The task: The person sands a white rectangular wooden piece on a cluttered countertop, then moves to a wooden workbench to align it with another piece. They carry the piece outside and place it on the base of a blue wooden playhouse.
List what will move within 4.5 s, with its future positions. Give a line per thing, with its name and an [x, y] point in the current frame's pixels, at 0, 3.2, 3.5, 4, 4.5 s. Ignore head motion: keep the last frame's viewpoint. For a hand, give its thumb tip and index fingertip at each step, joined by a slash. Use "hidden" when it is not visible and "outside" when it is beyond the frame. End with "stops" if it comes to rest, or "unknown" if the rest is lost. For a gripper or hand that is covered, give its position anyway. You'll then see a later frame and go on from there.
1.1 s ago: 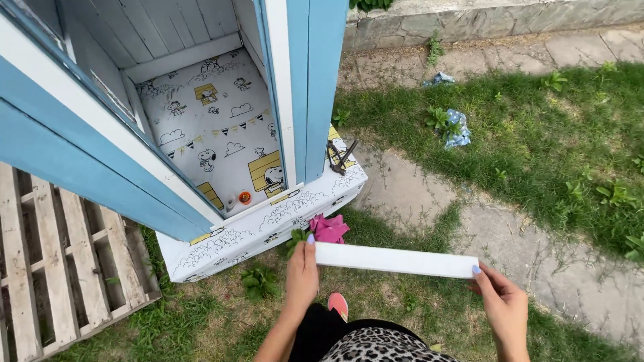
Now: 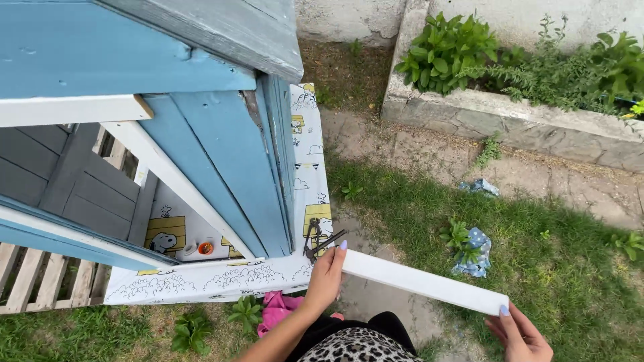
white rectangular wooden piece: [425, 284] [388, 220] [396, 175] [360, 127] [357, 107]
small gray sandpaper piece: hidden [455, 238] [472, 219] [430, 151] [384, 86]
left hand: [342, 246]/[343, 266] [366, 258]/[383, 278] [375, 210]/[383, 214] [357, 148]/[371, 163] [367, 127]/[383, 129]
right hand: [500, 309]/[504, 304] [456, 237]/[453, 236] [475, 218]/[473, 217] [429, 145]/[428, 148] [387, 88]/[384, 92]

